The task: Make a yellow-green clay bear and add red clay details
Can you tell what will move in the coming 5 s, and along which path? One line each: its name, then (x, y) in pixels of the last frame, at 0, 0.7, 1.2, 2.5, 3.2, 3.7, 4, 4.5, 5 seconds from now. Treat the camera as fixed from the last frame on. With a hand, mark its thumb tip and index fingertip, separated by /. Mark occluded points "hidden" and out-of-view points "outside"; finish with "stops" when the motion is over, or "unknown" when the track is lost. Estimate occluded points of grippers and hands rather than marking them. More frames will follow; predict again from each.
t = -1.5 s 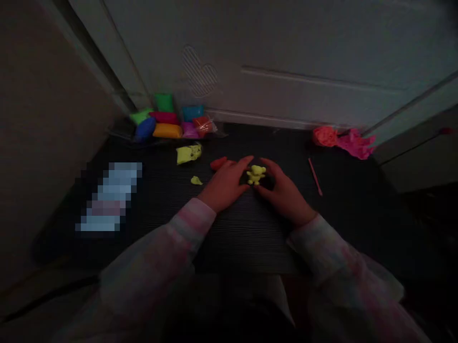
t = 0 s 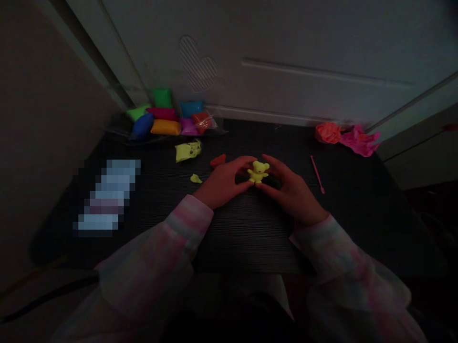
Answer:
yellow-green clay bear: (258, 172) (258, 170) (258, 172) (262, 167) (264, 166) (265, 165) (273, 163) (295, 162) (293, 172)
left hand: (252, 185)/(258, 162) (247, 177)/(252, 157) (248, 177)/(255, 160) (251, 178)/(257, 165) (255, 184)/(267, 166) (254, 179)/(259, 155) (254, 177)/(255, 151) (249, 171)/(247, 147) (248, 171)/(246, 147)
right hand: (259, 187)/(262, 156) (264, 184)/(263, 156) (266, 180)/(263, 158) (264, 174)/(264, 159) (263, 174)/(265, 160) (267, 172)/(270, 156) (280, 165)/(275, 158) (299, 162)/(273, 151) (295, 174)/(279, 149)

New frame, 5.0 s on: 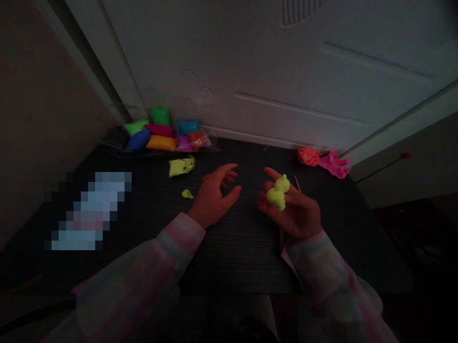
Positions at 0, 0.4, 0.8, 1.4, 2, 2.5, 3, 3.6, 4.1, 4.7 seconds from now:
yellow-green clay bear: (278, 192) (256, 187) (256, 185) (260, 187) (258, 188) (260, 188) (261, 189) (258, 189) stops
left hand: (239, 189)/(237, 167) (230, 181)/(228, 164) (227, 179)/(227, 165) (226, 178)/(225, 164) (226, 178)/(227, 165) (225, 178)/(226, 165) (225, 178)/(226, 165) (226, 178)/(227, 165) (225, 179)/(227, 165) (232, 184)/(236, 171)
right hand: (280, 194)/(266, 171) (258, 192)/(262, 171) stops

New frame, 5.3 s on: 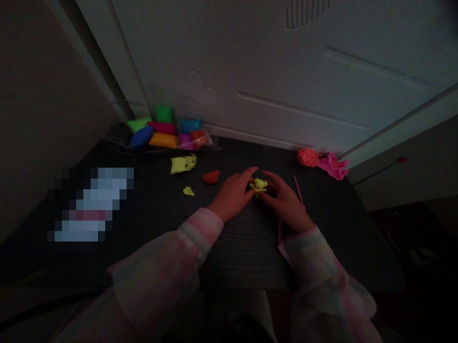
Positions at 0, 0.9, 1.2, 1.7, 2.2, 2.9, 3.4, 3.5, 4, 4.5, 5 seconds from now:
small red clay scrap: hidden hidden hidden hidden hidden (233, 202) (235, 203) (238, 203) (231, 192) (227, 194) (227, 194)
left hand: (254, 191)/(258, 168) (256, 193)/(260, 175) (256, 193)/(260, 175) (256, 193)/(258, 175) (248, 184)/(253, 172) (234, 203)/(235, 202) (237, 206)/(237, 205) (239, 206)/(237, 207) (231, 193)/(231, 194) (231, 196)/(232, 190) (215, 183)/(221, 177)
right hand: (258, 193)/(261, 172) (260, 193)/(261, 175) (261, 193)/(261, 175) (261, 193)/(263, 176) (271, 191)/(267, 173) (239, 209)/(234, 202) (240, 207)/(236, 203) (240, 208)/(235, 206) (242, 211)/(238, 213) (238, 213)/(238, 214) (240, 203)/(238, 207)

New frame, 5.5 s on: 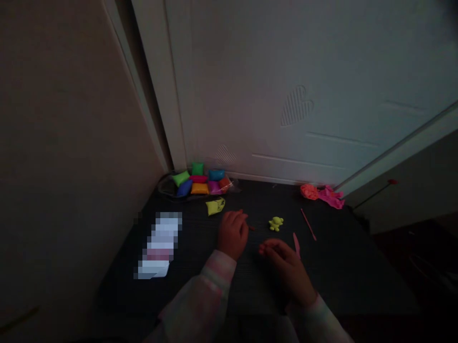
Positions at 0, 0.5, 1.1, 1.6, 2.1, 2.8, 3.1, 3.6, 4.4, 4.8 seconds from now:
left hand: (244, 221)/(250, 218) (234, 214)/(239, 211) (234, 238)/(238, 231) (218, 243)/(221, 237) (220, 245)/(223, 240) (223, 248)/(224, 243) (226, 251)/(227, 246) (229, 258)/(233, 250) stops
right hand: (267, 246)/(265, 245) (255, 249)/(254, 251) (263, 277)/(254, 260) (256, 293)/(248, 266) (256, 284)/(252, 255) (256, 286)/(250, 258) (258, 284)/(251, 256) (265, 285)/(253, 258) (267, 290)/(251, 261) (266, 290)/(252, 259)

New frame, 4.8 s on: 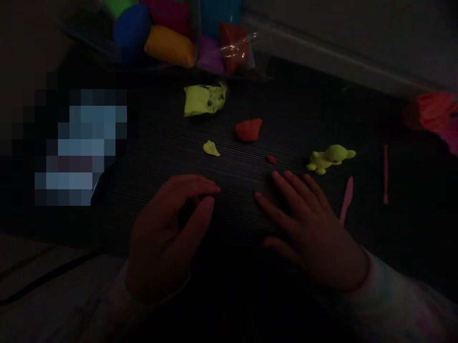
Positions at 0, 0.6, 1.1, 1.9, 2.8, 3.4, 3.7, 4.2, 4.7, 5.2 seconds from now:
pink plastic clay knife: (345, 207) (345, 207) (345, 207) (345, 207) (345, 207) (331, 221) (337, 215) (309, 208) (270, 210) (272, 210)
left hand: (206, 202)/(217, 191) (206, 201)/(217, 190) (206, 201)/(217, 190) (207, 201)/(217, 192) (239, 208)/(246, 192) (252, 205)/(254, 201) (256, 207)/(257, 205) (261, 210)/(261, 201) (245, 208)/(256, 198) (246, 210)/(260, 198)
right hand: (260, 251)/(249, 206) (260, 253)/(246, 213) (259, 247)/(251, 203) (259, 247)/(253, 201) (338, 239)/(336, 204) (340, 259)/(332, 238) (352, 238)/(341, 221) (324, 227)/(319, 212) (282, 236)/(273, 221) (283, 236)/(272, 222)

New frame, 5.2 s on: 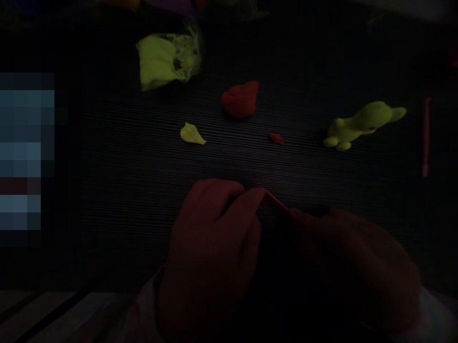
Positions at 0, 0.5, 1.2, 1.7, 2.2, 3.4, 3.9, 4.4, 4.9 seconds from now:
pink plastic clay knife: (282, 205) (282, 204) (277, 202) (353, 184) hidden (386, 180) stops
left hand: (249, 212)/(266, 192) (249, 211)/(264, 190) (250, 209)/(259, 187) (254, 209)/(261, 188) (257, 207)/(260, 190) (275, 229)/(291, 220) (269, 226)/(296, 221) (268, 229)/(294, 226) (269, 229)/(293, 225)
right hand: (299, 237)/(284, 220) (298, 235)/(284, 217) (292, 237)/(281, 218) (360, 211)/(355, 192) (301, 208)/(285, 196) (299, 222)/(288, 220) (302, 228)/(290, 228) (310, 224)/(290, 230) (299, 237)/(292, 228)

